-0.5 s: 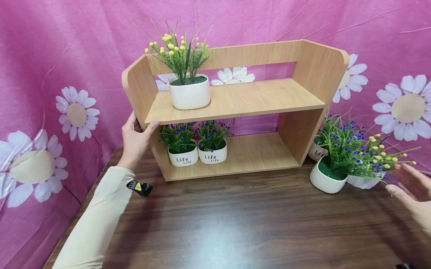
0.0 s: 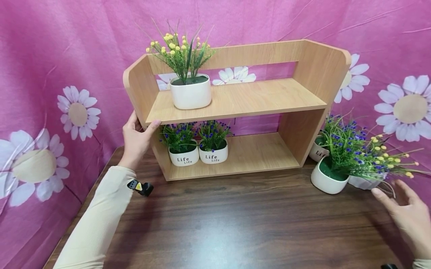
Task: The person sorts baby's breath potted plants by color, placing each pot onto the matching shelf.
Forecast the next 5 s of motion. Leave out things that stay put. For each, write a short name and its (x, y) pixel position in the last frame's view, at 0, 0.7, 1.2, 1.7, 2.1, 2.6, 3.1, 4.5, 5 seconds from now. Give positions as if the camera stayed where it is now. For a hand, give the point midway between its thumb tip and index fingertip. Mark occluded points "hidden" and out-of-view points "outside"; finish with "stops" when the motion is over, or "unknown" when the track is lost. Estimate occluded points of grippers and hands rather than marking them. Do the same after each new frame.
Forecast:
purple baby's breath in white oval 'Life' pot: (333, 169) (333, 169) (333, 169) (330, 168) (329, 169) (323, 170) hidden (262, 175) (261, 175)
right hand: (397, 187) (359, 185) (338, 175) (336, 173) (335, 175) (331, 178) unknown

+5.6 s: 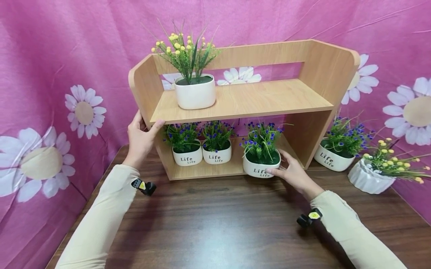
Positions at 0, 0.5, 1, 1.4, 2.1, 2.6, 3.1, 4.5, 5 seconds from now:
purple baby's breath in white oval 'Life' pot: (261, 156) (257, 147) (252, 144) (249, 143) stops
right hand: (276, 160) (270, 150) (267, 147) (264, 145) (261, 145) (263, 148) (283, 154) (383, 192) (390, 185)

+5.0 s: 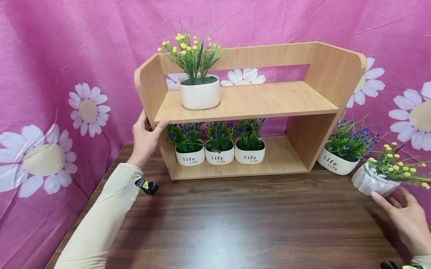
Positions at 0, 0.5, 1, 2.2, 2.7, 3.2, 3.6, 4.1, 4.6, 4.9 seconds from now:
yellow baby's breath in white ribbed pot: (380, 176) (379, 175) (379, 174) (380, 176) (388, 157) (371, 125) (329, 102) (294, 82) (273, 77) (269, 77)
right hand: (394, 190) (389, 181) (388, 177) (390, 177) (396, 159) (371, 132) (330, 112) (294, 89) (275, 78) (271, 78)

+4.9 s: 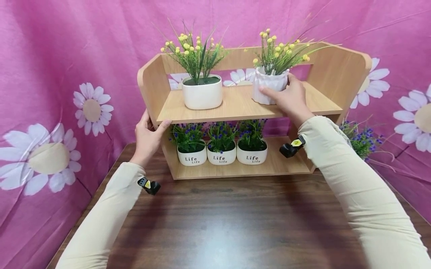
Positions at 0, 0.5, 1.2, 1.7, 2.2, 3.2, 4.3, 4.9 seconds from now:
purple baby's breath in white oval 'Life' pot: (358, 143) (358, 143) (358, 143) (358, 143) (358, 143) (358, 143) (345, 154) (347, 156)
right hand: (274, 78) (274, 80) (289, 77) (316, 81) (358, 105) (407, 161) (352, 158) (354, 161)

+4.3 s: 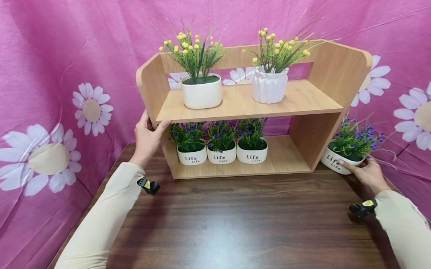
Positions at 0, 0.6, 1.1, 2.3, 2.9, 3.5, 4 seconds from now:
purple baby's breath in white oval 'Life' pot: (345, 152) (348, 155) (358, 162) hidden (301, 161) (288, 150) (288, 148)
right hand: (353, 156) (355, 159) (367, 166) (350, 171) (312, 163) (300, 150) (299, 149)

